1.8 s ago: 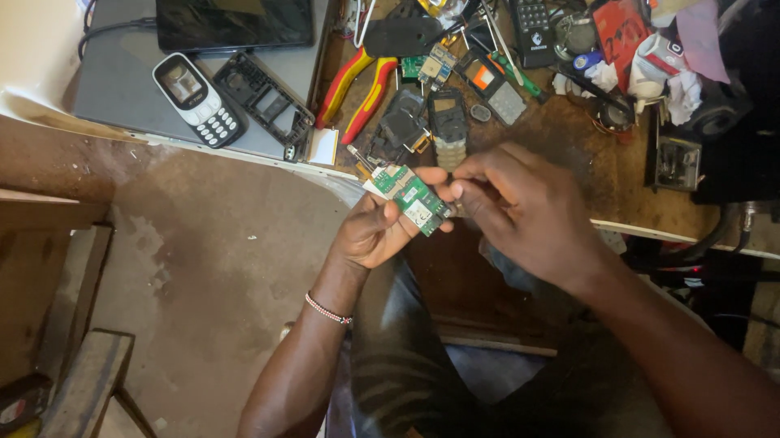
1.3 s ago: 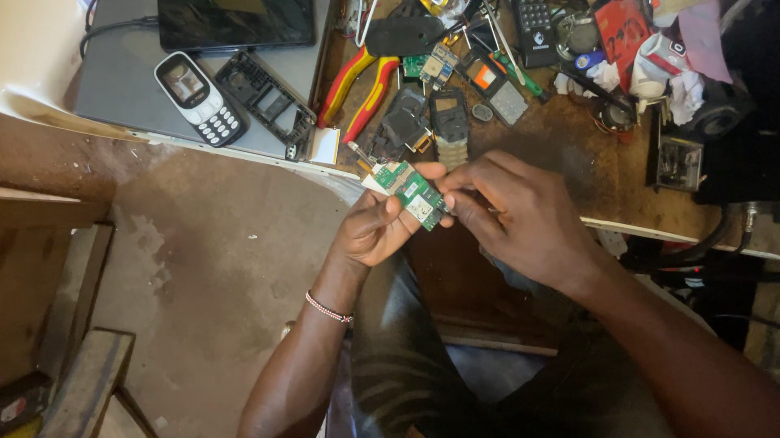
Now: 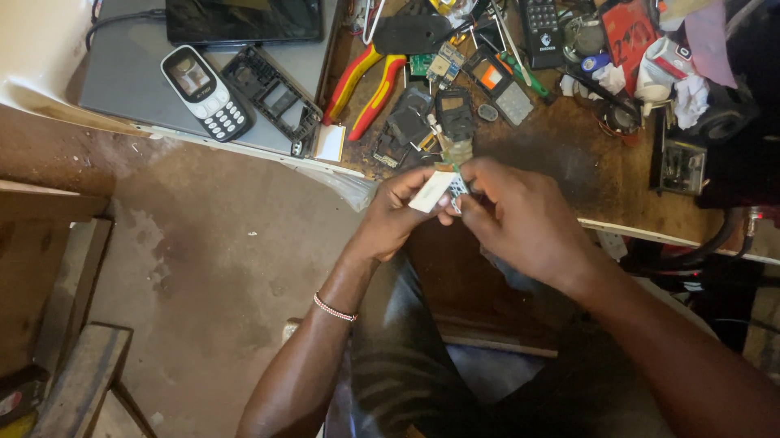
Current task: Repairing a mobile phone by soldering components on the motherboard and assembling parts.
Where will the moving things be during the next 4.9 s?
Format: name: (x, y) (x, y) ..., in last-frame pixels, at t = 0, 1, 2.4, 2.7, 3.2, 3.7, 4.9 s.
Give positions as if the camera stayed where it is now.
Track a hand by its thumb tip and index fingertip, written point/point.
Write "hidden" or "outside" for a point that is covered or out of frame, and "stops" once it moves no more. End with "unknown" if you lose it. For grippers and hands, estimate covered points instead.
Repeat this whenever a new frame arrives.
green phone motherboard with screen: (439, 191) (447, 157) (442, 166) (436, 166) (438, 166) (440, 169) (438, 162)
white keypad dome sheet: (457, 187) (457, 181) (456, 185) (451, 187) (446, 192) (446, 195) (440, 170)
left hand: (448, 200)/(456, 178) (451, 214)/(448, 205) (448, 199)/(454, 195) (437, 184)/(435, 194) (428, 185)/(430, 188) (430, 188)/(426, 190) (432, 188)/(430, 177)
right hand: (459, 205)/(462, 182) (470, 179)/(462, 160) (474, 186)/(462, 153) (476, 192)/(454, 158) (467, 199)/(459, 164) (463, 200)/(469, 190) (465, 191)/(466, 188)

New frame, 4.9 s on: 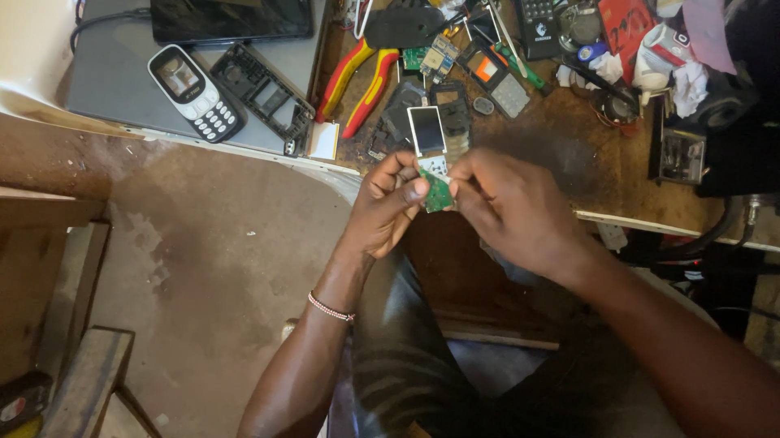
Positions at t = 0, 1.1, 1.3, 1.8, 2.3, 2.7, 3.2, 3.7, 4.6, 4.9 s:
green phone motherboard with screen: (431, 158) (391, 138) (387, 139) (391, 140) (387, 137) (408, 147) (357, 129) (353, 131) (356, 134) (361, 133)
white keypad dome sheet: (434, 167) (478, 136) (454, 148) (428, 133) (434, 131) (434, 131) (434, 131) (421, 123) (542, 65) (509, 85)
left hand: (427, 184)/(424, 173) (383, 167)/(383, 146) (381, 164)/(383, 146) (385, 169)/(383, 151) (383, 163)/(382, 144) (400, 173)/(396, 154) (365, 155)/(355, 144) (356, 152)/(350, 141) (360, 151)/(352, 147) (363, 153)/(355, 149)
right hand: (459, 188)/(460, 184) (505, 136)/(496, 137) (479, 145)/(475, 145) (461, 135)/(457, 129) (458, 170)/(452, 161) (447, 189)/(443, 170) (453, 183)/(448, 156) (437, 187)/(433, 148) (553, 86)/(549, 89) (505, 114)/(516, 84)

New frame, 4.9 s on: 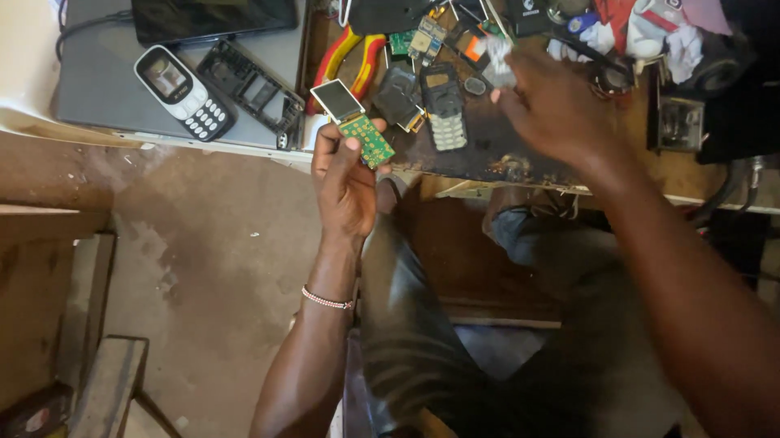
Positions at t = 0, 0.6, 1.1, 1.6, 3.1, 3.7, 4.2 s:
green phone motherboard with screen: (351, 122) (376, 129) (407, 152) (446, 140) (447, 127) (449, 139) (446, 146)
white keypad dome sheet: (497, 61) (466, 45) stops
small white sticker label: hidden hidden hidden (432, 171) (449, 160) (458, 170) (458, 172)
left hand: (355, 142)/(347, 138) (370, 157)/(372, 138) (404, 186)/(407, 157) (417, 166)/(413, 162) (437, 175)/(436, 154) (454, 186)/(446, 164) (450, 183)/(451, 172)
right hand: (495, 92)/(504, 61) (460, 101)/(462, 96) (427, 150)/(435, 124) (451, 125)/(456, 132) (452, 120)/(448, 128) (448, 132)/(447, 134) (447, 139)/(444, 134)

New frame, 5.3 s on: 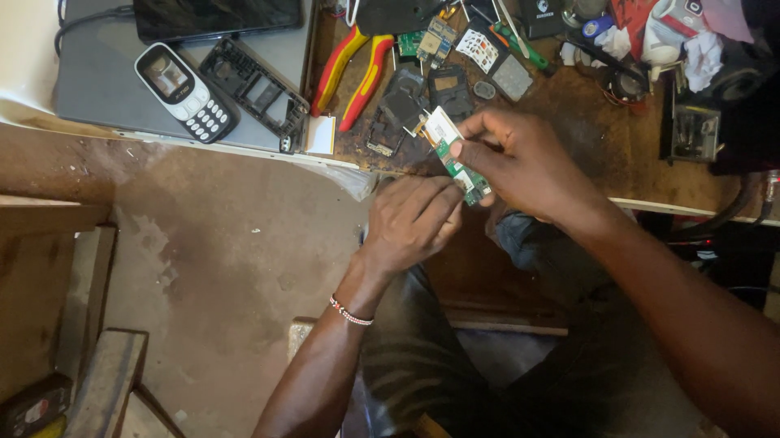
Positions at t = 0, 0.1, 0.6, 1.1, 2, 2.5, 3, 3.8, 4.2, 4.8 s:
right hand: (457, 147)/(455, 136) (456, 152)/(455, 140) (449, 165)/(443, 153) (455, 148)/(452, 137) (454, 146)/(454, 136) (455, 154)/(453, 143) (449, 161)/(443, 150) (453, 152)/(454, 141) (457, 146)/(459, 134) (450, 157)/(448, 145)

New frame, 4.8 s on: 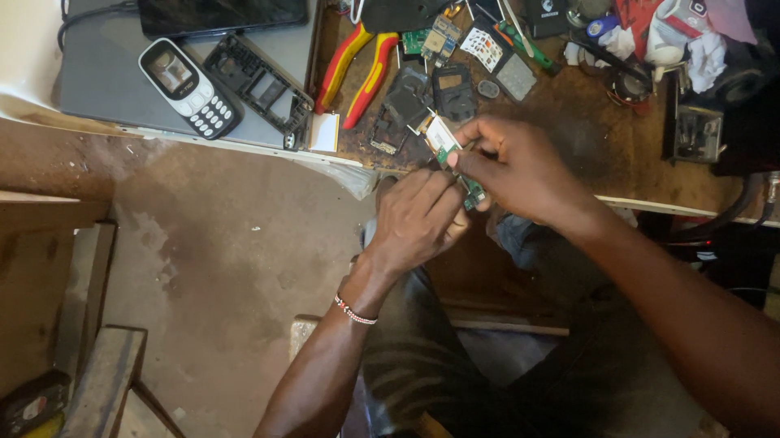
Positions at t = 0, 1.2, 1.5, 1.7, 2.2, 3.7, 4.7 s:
small white sticker label: hidden (468, 177) (468, 178) (466, 180) (459, 185) (456, 182) (438, 175)
left hand: (463, 197)/(458, 198) (469, 197)/(466, 182) (465, 194)/(464, 184) (467, 195)/(463, 186) (450, 190)/(453, 182) (450, 186)/(444, 190) (425, 172)/(424, 182)
right hand: (454, 155)/(452, 143) (460, 145)/(465, 128) (461, 148)/(463, 132) (459, 151)/(462, 135) (454, 156)/(454, 141) (454, 163)/(449, 144) (448, 155)/(446, 135)

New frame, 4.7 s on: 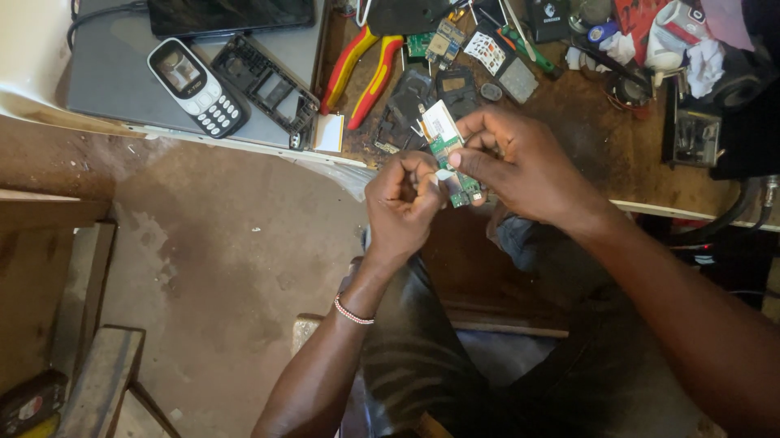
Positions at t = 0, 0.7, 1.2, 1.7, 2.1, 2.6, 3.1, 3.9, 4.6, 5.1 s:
green phone motherboard with screen: (451, 153) (452, 141) (447, 146) (424, 149) (424, 148) (418, 147) (417, 144) (417, 149) (417, 148) (424, 148)
small white sticker label: (444, 175) (453, 178) (451, 178) (435, 160) (437, 168) (481, 128) (518, 78) (513, 84) (511, 71) hidden
left hand: (430, 172)/(430, 182) (440, 174)/(437, 176) (440, 179)/(440, 178) (429, 163)/(427, 163) (433, 165)/(429, 165) (429, 159)/(425, 163) (409, 154)/(420, 164) (401, 155)/(422, 167) (402, 153)/(422, 168) (415, 160)/(430, 167)
right hand: (454, 155)/(451, 136) (460, 141)/(460, 122) (456, 147)/(455, 128) (451, 153)/(445, 147) (445, 171)/(444, 159) (500, 122)/(487, 125) (522, 78)/(525, 69) (513, 103)/(522, 84) (528, 64)/(525, 59) (498, 66)/(497, 76)

